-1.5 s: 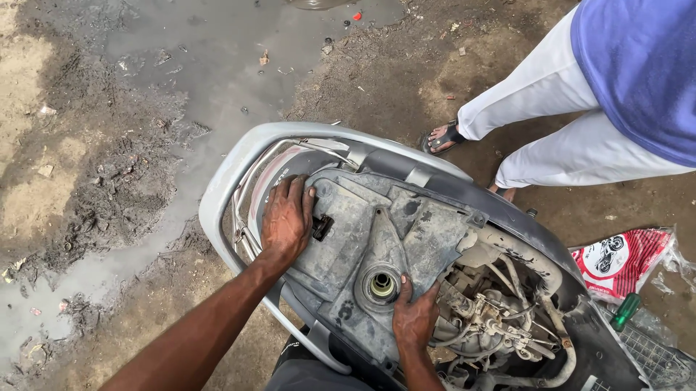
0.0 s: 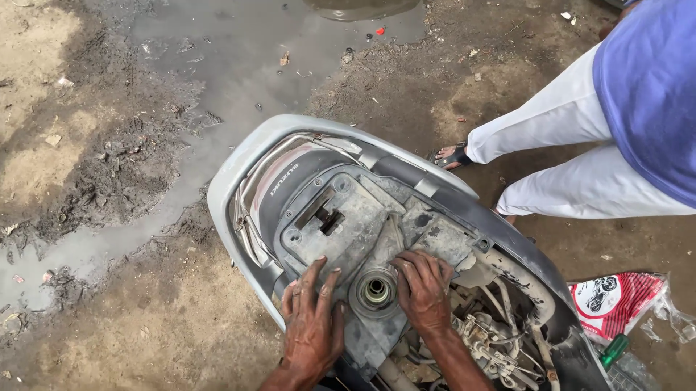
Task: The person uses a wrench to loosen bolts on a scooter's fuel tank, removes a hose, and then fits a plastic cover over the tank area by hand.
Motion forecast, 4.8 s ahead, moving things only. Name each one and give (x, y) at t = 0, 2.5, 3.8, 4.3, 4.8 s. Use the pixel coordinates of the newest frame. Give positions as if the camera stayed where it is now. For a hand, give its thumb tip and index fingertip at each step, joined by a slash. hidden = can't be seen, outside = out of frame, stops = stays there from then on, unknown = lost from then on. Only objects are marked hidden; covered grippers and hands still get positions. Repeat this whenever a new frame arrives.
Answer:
dusty grey plastic tank cover: (376, 248) (358, 274) stops
blue smartphone: hidden outside (370, 336) (374, 357) (382, 374)
left hand: (338, 314)/(338, 273) outside (313, 358)/(320, 331) (315, 367)/(338, 343) (326, 383)/(363, 351)
right hand: (397, 275)/(395, 262) (365, 314)/(374, 269) (370, 374)/(375, 348) (409, 364)/(412, 341) unknown

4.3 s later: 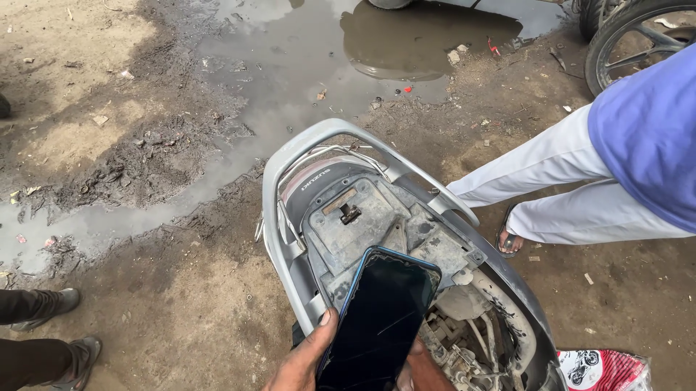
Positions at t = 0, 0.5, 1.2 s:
blue smartphone: (378, 320) (384, 332) (250, 299)
left hand: (328, 311)/(345, 308) (336, 325)/(368, 314) (276, 316)/(275, 282)

